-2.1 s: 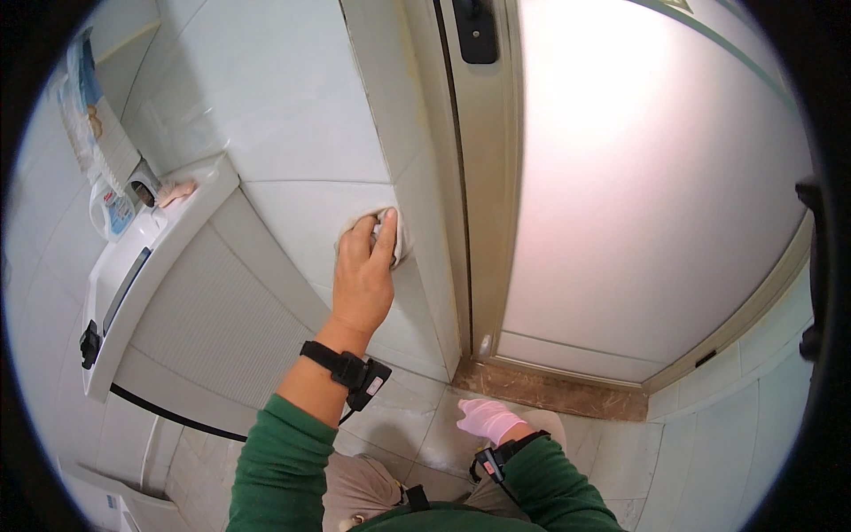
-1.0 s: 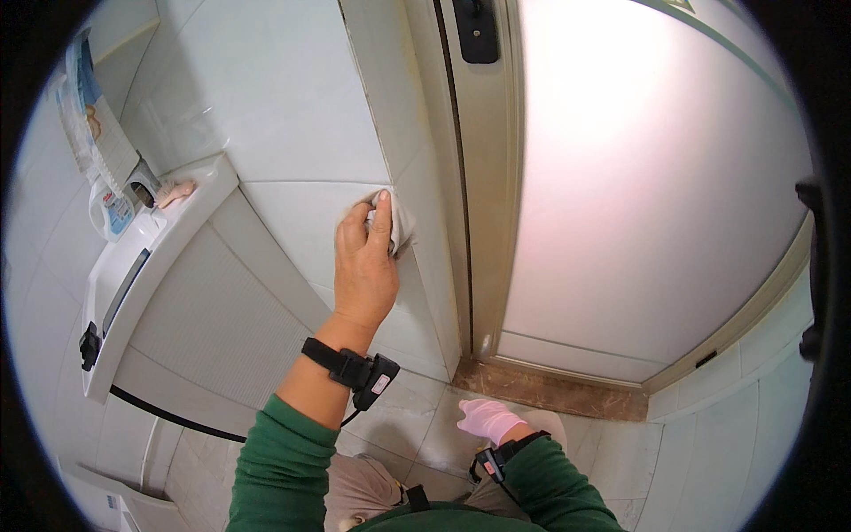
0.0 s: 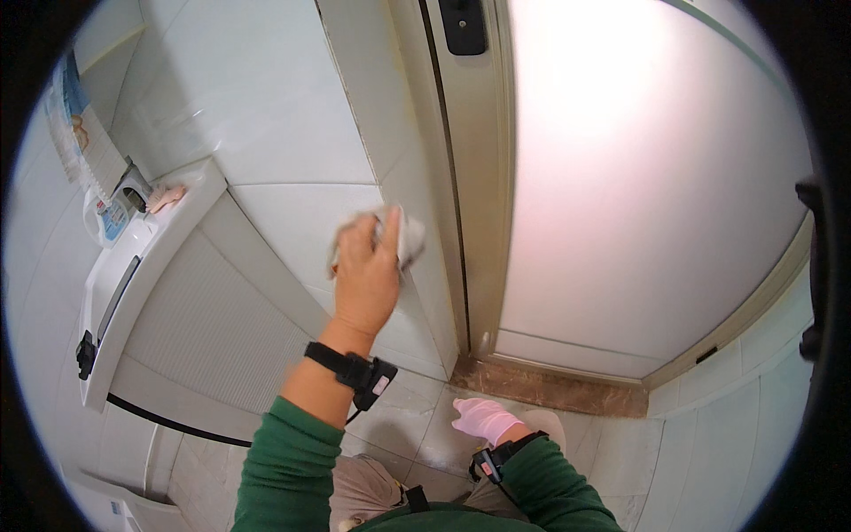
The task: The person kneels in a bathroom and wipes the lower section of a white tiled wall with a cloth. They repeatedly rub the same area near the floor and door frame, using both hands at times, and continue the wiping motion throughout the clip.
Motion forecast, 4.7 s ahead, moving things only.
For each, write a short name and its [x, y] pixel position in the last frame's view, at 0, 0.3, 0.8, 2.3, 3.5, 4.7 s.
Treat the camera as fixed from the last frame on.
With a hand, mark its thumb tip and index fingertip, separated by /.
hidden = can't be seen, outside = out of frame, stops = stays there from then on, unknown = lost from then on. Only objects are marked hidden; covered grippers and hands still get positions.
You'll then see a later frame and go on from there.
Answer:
light gray cleaning cloth: [394, 237] [414, 297] [316, 66] [419, 317] [362, 274] [272, 248]
left hand: [384, 257]/[397, 215] [393, 301]/[410, 274] [307, 67]/[281, 31] [429, 319]/[395, 309] [367, 270]/[338, 261] [275, 243]/[270, 234]
right hand: [456, 422]/[460, 411] [457, 421]/[462, 410] [459, 423]/[462, 413] [444, 430]/[444, 418] [446, 428]/[445, 415] [443, 441]/[444, 420]

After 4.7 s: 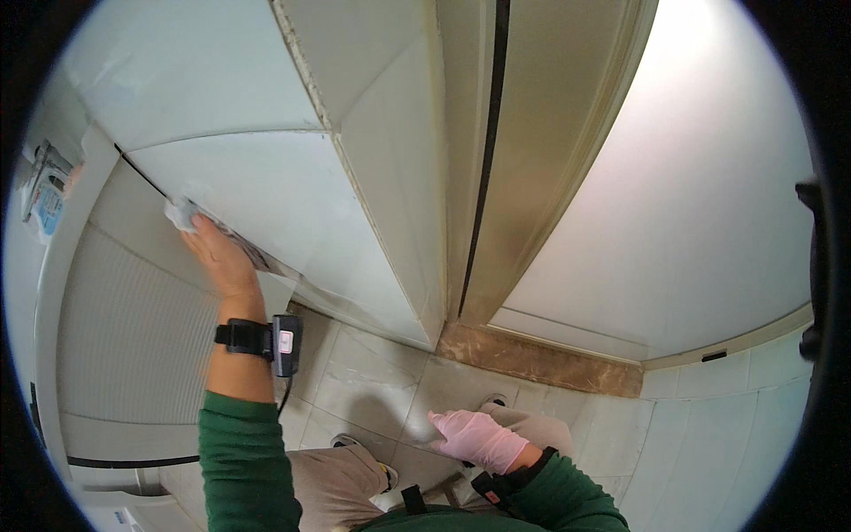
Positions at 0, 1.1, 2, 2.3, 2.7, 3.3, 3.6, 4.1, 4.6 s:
light gray cleaning cloth: [199, 223] [314, 297] [391, 401] [380, 453] [417, 468] [394, 31] [446, 261] [428, 259] [441, 320]
left hand: [199, 218]/[197, 201] [281, 272]/[301, 258] [360, 367]/[383, 360] [357, 421]/[370, 415] [397, 466]/[405, 449] [280, 477]/[273, 463] [276, 479]/[272, 466] stops
right hand: [435, 446]/[434, 417] [435, 449]/[430, 420] [428, 403]/[433, 378] [400, 435]/[399, 390] [412, 456]/[393, 430] [418, 109]/outside [438, 299]/[448, 255] [424, 291]/[431, 235] [431, 333]/[440, 307]

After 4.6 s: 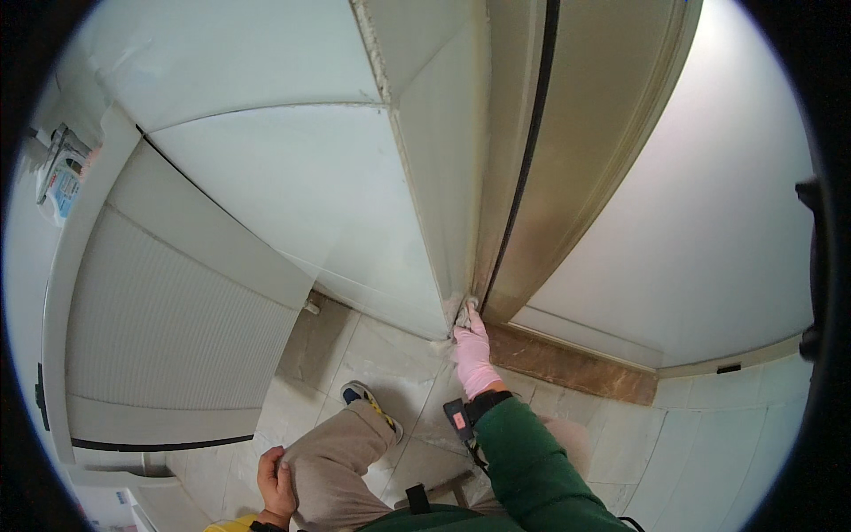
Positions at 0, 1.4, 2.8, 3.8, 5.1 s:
light gray cleaning cloth: [464, 315] [462, 263] [440, 332] [361, 123] [420, 273]
left hand: [283, 465]/[283, 453] [291, 464]/[289, 453] [289, 475]/[290, 466] [282, 479]/[281, 470] [279, 482]/[279, 472]
right hand: [453, 328]/[464, 303] [456, 276]/[477, 216] [456, 298]/[496, 237] [368, 190]/[310, 142] [398, 295]/[378, 270]

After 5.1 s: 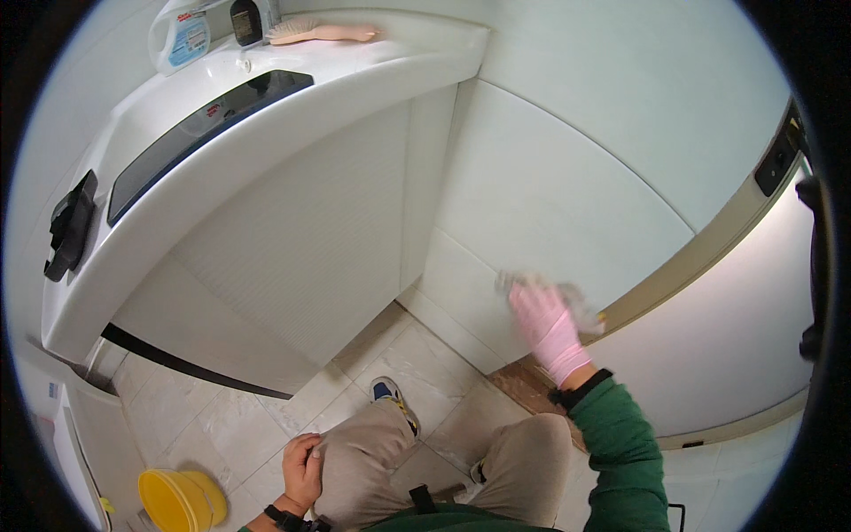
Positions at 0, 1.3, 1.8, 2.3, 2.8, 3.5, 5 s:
light gray cleaning cloth: [552, 298] [484, 275] [628, 181] [564, 277] [542, 318] [545, 304] [496, 338]
right hand: [527, 308]/[519, 285] [458, 289]/[445, 265] [591, 215]/[581, 178] [545, 295]/[538, 269] [520, 323]/[510, 302] [522, 311]/[513, 293] [482, 329]/[479, 322]

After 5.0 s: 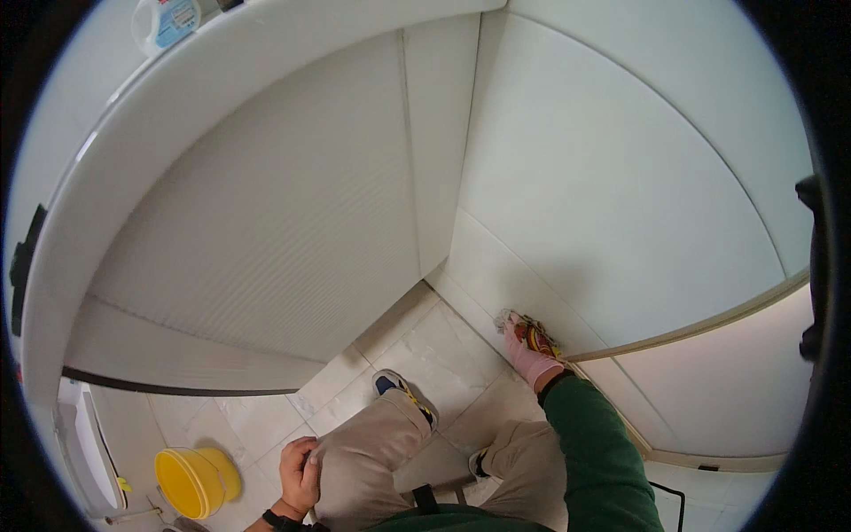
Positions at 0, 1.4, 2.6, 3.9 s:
light gray cleaning cloth: [529, 331] [530, 320] [771, 213] [509, 428]
left hand: [315, 459]/[316, 446] [317, 463]/[317, 449] [313, 454]/[315, 444] [557, 311]/[525, 240]
right hand: [515, 322]/[512, 311] [504, 321]/[495, 303] [720, 245]/[729, 194] [518, 415]/[497, 394]

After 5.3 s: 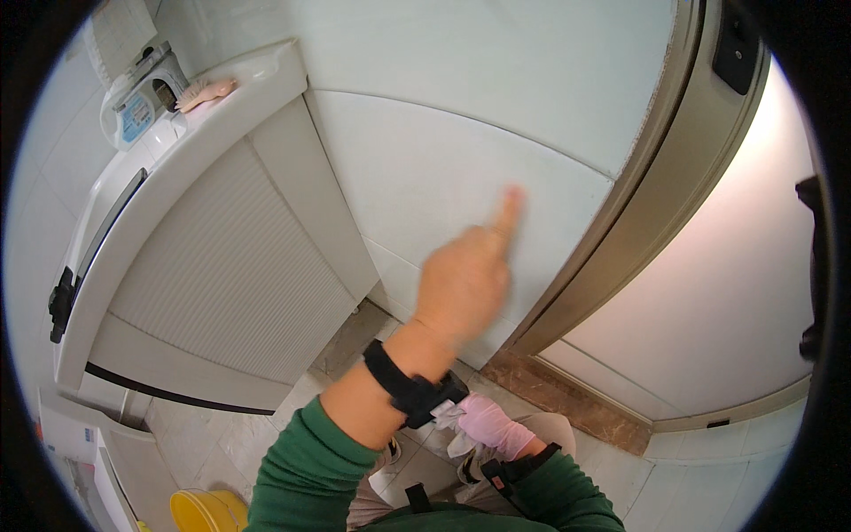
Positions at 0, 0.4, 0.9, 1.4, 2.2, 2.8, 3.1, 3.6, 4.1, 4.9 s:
light gray cleaning cloth: [455, 423] [448, 414] [473, 433] [428, 392] [412, 139] [343, 84] [437, 278] [311, 81] [378, 260] [367, 243]
left hand: [481, 255]/[485, 182] [401, 213]/[358, 160] [493, 375]/[507, 331] [418, 393]/[437, 385] [438, 195]/[412, 148] [346, 98]/[328, 78] [448, 273]/[414, 267] [331, 97]/[309, 85] [376, 241]/[389, 236] [374, 233]/[376, 231]
right hand: [465, 420]/[438, 405] [463, 420]/[436, 401] [466, 401]/[455, 384] [440, 406]/[432, 361] [442, 410]/[440, 385] [445, 411]/[439, 389] [438, 409]/[432, 396] [442, 414]/[437, 394] [438, 419]/[431, 398] [439, 420]/[434, 400]

